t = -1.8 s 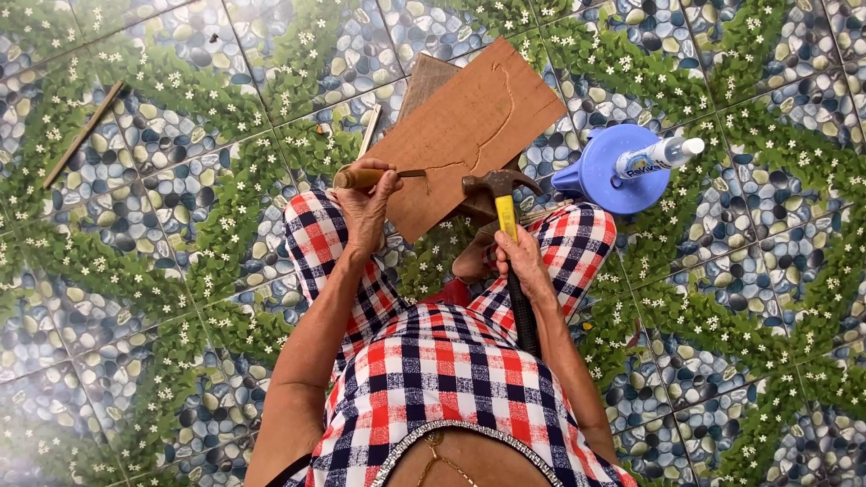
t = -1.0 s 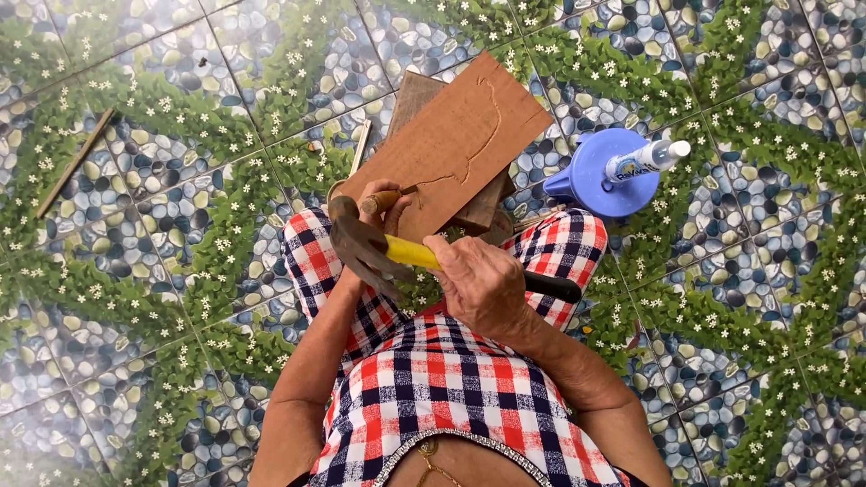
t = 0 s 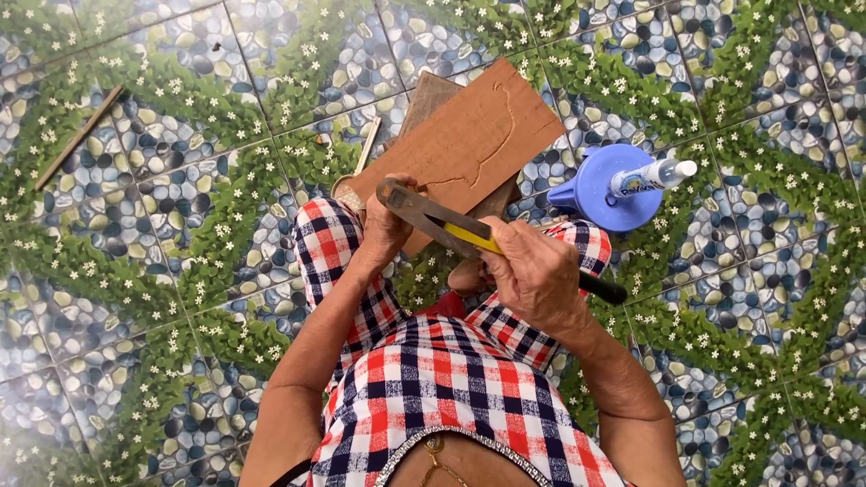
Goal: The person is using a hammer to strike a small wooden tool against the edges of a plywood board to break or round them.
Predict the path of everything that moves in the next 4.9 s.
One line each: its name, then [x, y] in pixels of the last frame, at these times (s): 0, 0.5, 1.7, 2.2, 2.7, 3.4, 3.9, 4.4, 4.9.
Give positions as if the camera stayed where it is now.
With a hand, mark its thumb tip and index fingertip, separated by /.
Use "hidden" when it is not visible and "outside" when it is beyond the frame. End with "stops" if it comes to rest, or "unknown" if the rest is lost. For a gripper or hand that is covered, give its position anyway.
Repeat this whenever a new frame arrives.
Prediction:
claw hammer with yellow and black handle: [476, 239] [466, 226] [516, 226] [462, 233] [455, 233] [509, 214] [501, 220] [497, 221] [459, 235]
left hand: [422, 191]/[415, 178] [418, 193]/[421, 178] [415, 187]/[408, 186] [420, 194]/[414, 191] [430, 199]/[435, 189] [413, 186]/[407, 185] [414, 188]/[409, 185] [419, 187]/[416, 190] [424, 188]/[421, 180]
right hand: [482, 249]/[484, 224] [472, 242]/[473, 222] [519, 244]/[522, 228] [472, 251]/[470, 225] [464, 245]/[468, 226] [514, 235]/[508, 219] [508, 238]/[506, 220] [504, 238]/[503, 221] [469, 248]/[471, 229]

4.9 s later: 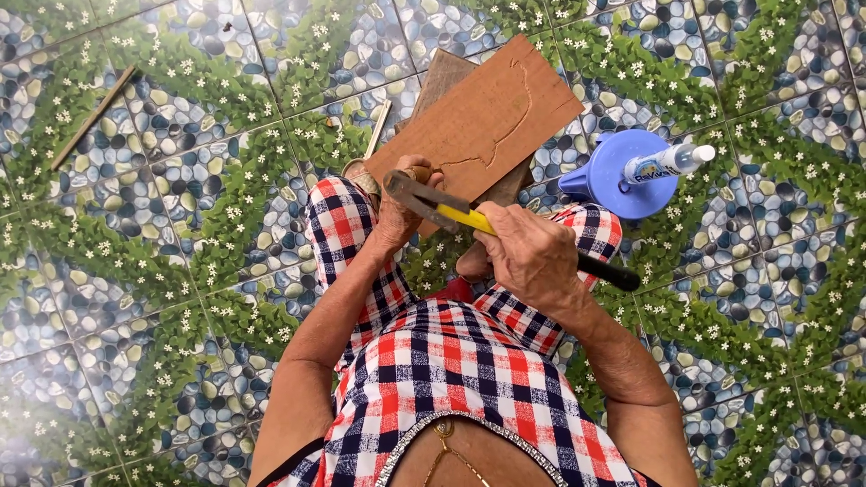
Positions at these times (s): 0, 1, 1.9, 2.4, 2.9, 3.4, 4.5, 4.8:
claw hammer with yellow and black handle: [468, 218] [508, 206] [494, 209] [474, 214] [507, 205] [496, 212] stops
small chisel with wooden handle: [421, 174] [403, 181] [416, 172] [422, 168] [401, 172] [401, 175] [392, 178] [400, 176]
right hand: [478, 231]/[481, 213] [510, 222]/[509, 202] [498, 226]/[498, 207] [485, 228]/[488, 207] [510, 221]/[513, 204] [502, 228]/[503, 211] [500, 223]/[498, 205] [500, 222]/[498, 204]

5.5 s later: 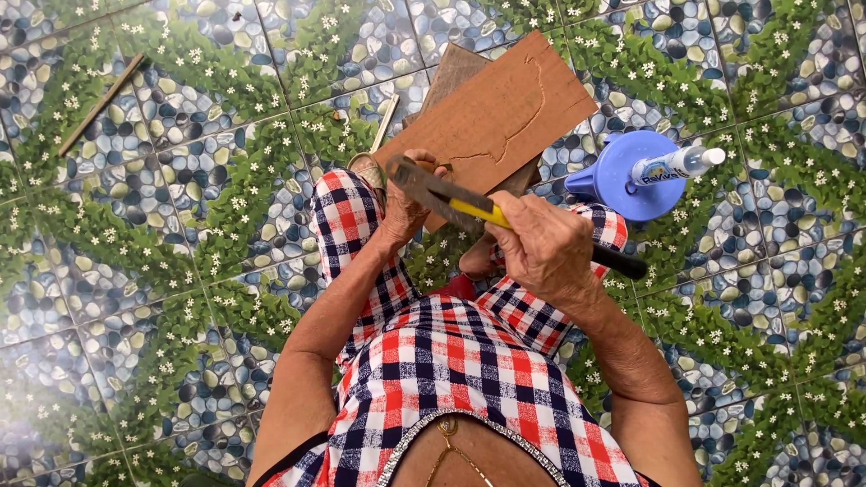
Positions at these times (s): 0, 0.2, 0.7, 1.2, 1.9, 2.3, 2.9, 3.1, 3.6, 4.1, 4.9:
claw hammer with yellow and black handle: [480, 212] [471, 211] [506, 203] [469, 201] [584, 211] [555, 203] [529, 203] [524, 203] [467, 207] [487, 199] [509, 202]
small chisel with wooden handle: [425, 168] [420, 168] [401, 165] [419, 163] [393, 152] [393, 158] [405, 162] [409, 163] [423, 168] [416, 168] [403, 167]
left hand: [444, 169]/[431, 160] [438, 166]/[447, 199] [428, 162]/[420, 155] [441, 155]/[430, 156] [378, 140]/[382, 137] [409, 151]/[401, 145] [428, 157]/[422, 154] [433, 160]/[422, 155] [449, 166]/[445, 163] [443, 163]/[430, 183] [428, 163]/[421, 157]
right hand: [491, 222]/[492, 201] [481, 218]/[483, 205] [511, 216]/[513, 197] [481, 216]/[481, 195] [577, 230]/[573, 216] [556, 219]/[558, 204] [527, 217]/[531, 200] [523, 216]/[527, 200] [475, 216]/[480, 199] [495, 212]/[494, 200] [514, 218]/[515, 201]

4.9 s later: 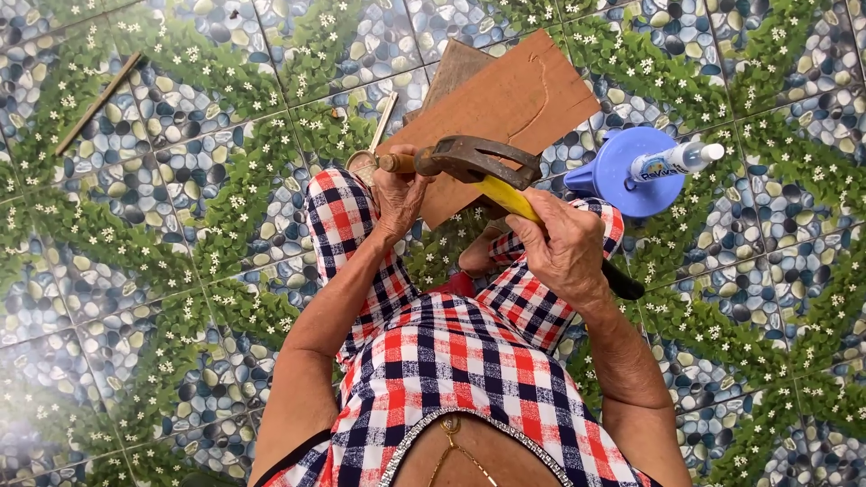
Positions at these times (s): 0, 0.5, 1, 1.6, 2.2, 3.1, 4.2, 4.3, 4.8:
claw hammer with yellow and black handle: [510, 198] [493, 212] [475, 214] [532, 187] [513, 197] [501, 206] [486, 208] [514, 204] [597, 207]
small chisel with wooden handle: [403, 164] [413, 166] [423, 169] [404, 159] [405, 164] [385, 154] [393, 157] [389, 156] [467, 208]
left hand: [428, 159]/[421, 153] [432, 158]/[428, 157] [450, 160]/[432, 161] [420, 152]/[412, 147] [431, 160]/[423, 154] [416, 160]/[405, 146] [430, 161]/[420, 150] [409, 150]/[410, 150] [462, 222]/[452, 200]
right hand: [515, 214]/[516, 196] [501, 226]/[503, 203] [480, 225]/[483, 199] [530, 208]/[526, 193] [515, 216]/[513, 196] [508, 220]/[505, 203] [491, 218]/[488, 210] [512, 218]/[507, 203] [578, 221]/[577, 216]

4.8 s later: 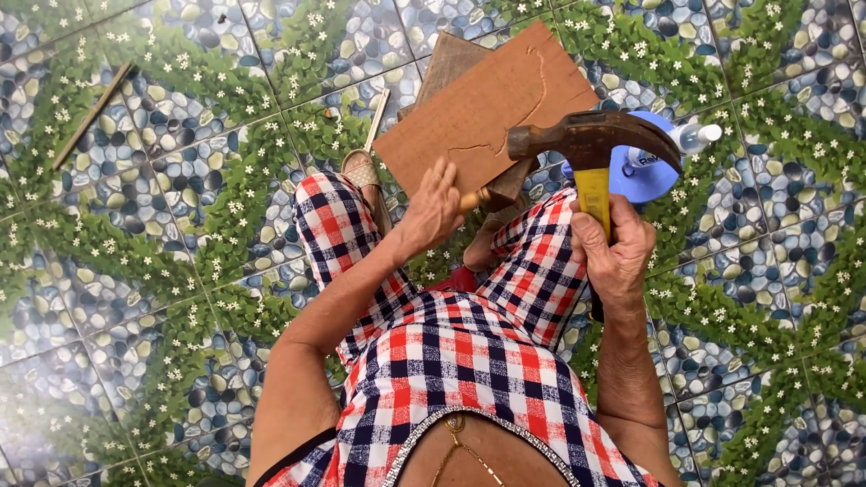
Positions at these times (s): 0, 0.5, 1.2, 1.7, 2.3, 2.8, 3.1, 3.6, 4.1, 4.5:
claw hammer with yellow and black handle: [593, 198] [616, 197] [605, 200] [600, 201] [530, 182] [500, 177] [518, 157] [526, 172] [486, 200] [487, 189]
small chisel with wooden handle: [464, 203] [472, 210] [409, 150] [413, 152] [416, 149] [417, 147] [418, 146] [414, 154] hidden hidden
left hand: [460, 218]/[449, 195] [483, 227]/[467, 221] [430, 146]/[419, 143] [438, 147]/[426, 148] [442, 144]/[431, 143] [438, 150]/[438, 152] [438, 142]/[432, 145] [434, 148]/[424, 142] [444, 160]/[437, 166] [440, 157]/[438, 157]
right hand: [574, 212]/[573, 208] [595, 208]/[592, 204] [588, 212]/[584, 214] [582, 213]/[579, 213] [525, 198]/[529, 175] [497, 192]/[509, 169] [525, 174]/[521, 165] [528, 188]/[528, 171] [490, 205]/[491, 183] [482, 206]/[485, 185]

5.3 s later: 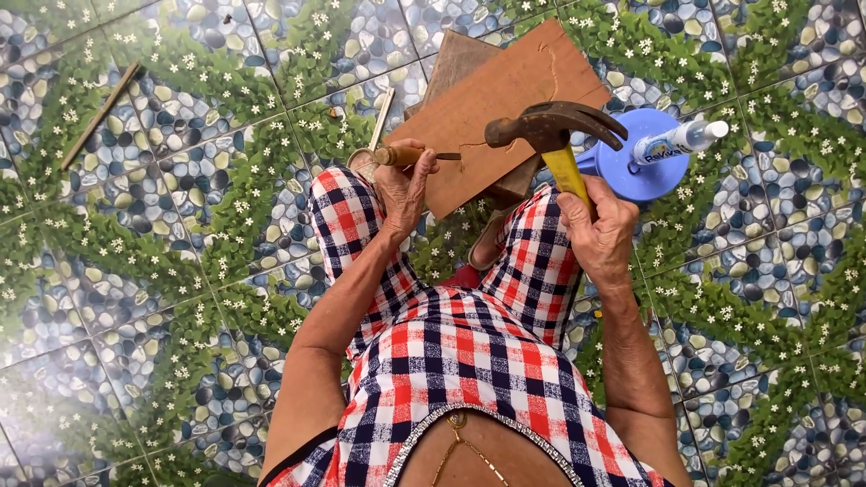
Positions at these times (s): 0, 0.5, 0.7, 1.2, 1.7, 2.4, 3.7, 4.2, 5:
claw hammer with yellow and black handle: [566, 176] [564, 180] [560, 178] [482, 184] [489, 187] [585, 181] [592, 179] [574, 182] [574, 185]
small chisel with wooden handle: [413, 156] [419, 155] [419, 156] [436, 156] [439, 145] [444, 128] [422, 125] [426, 163] [441, 182]
left hand: [430, 148]/[422, 144] [439, 149]/[429, 145] [441, 150]/[430, 146] [450, 161]/[442, 159] [446, 151]/[436, 146] [453, 135]/[442, 118] [439, 134]/[433, 112] [445, 163]/[440, 150] [457, 183]/[455, 172]
right hand: [563, 188]/[564, 187] [563, 190]/[565, 188] [559, 188]/[564, 182] [487, 199]/[500, 183] [492, 200]/[496, 193] [581, 198]/[564, 202] [577, 194]/[567, 199] [563, 196]/[557, 202] [563, 199]/[557, 203]

